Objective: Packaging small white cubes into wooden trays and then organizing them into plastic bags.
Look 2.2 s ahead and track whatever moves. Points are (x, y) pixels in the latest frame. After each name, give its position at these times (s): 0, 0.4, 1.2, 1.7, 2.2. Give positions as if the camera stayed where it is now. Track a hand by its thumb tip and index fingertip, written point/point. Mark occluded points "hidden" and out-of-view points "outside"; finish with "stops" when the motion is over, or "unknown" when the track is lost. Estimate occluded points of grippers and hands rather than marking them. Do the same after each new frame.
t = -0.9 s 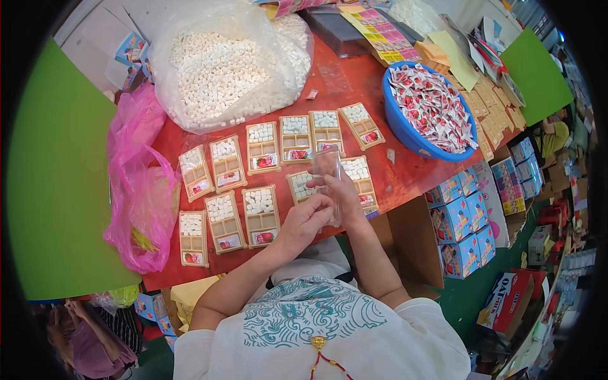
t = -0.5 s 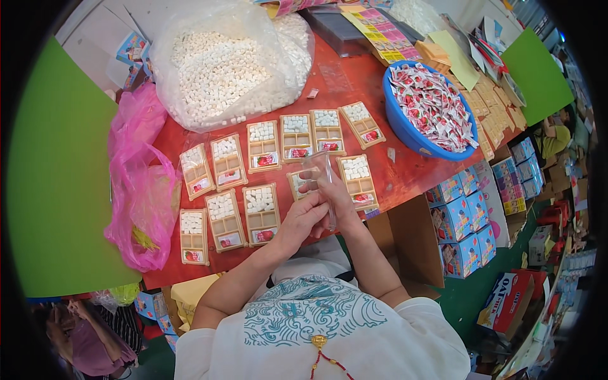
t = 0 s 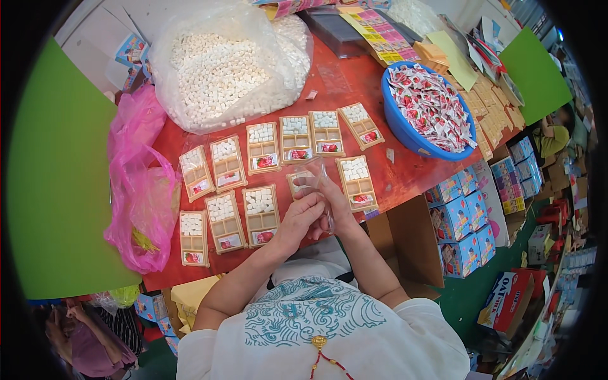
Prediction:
left hand: (322, 201)/(329, 212) (319, 200)/(325, 208) (315, 204)/(321, 207) (319, 202)/(325, 208) (313, 200)/(317, 203)
right hand: (322, 178)/(308, 166) (319, 179)/(307, 168) (324, 189)/(314, 170) (326, 193)/(313, 173) (335, 188)/(322, 168)

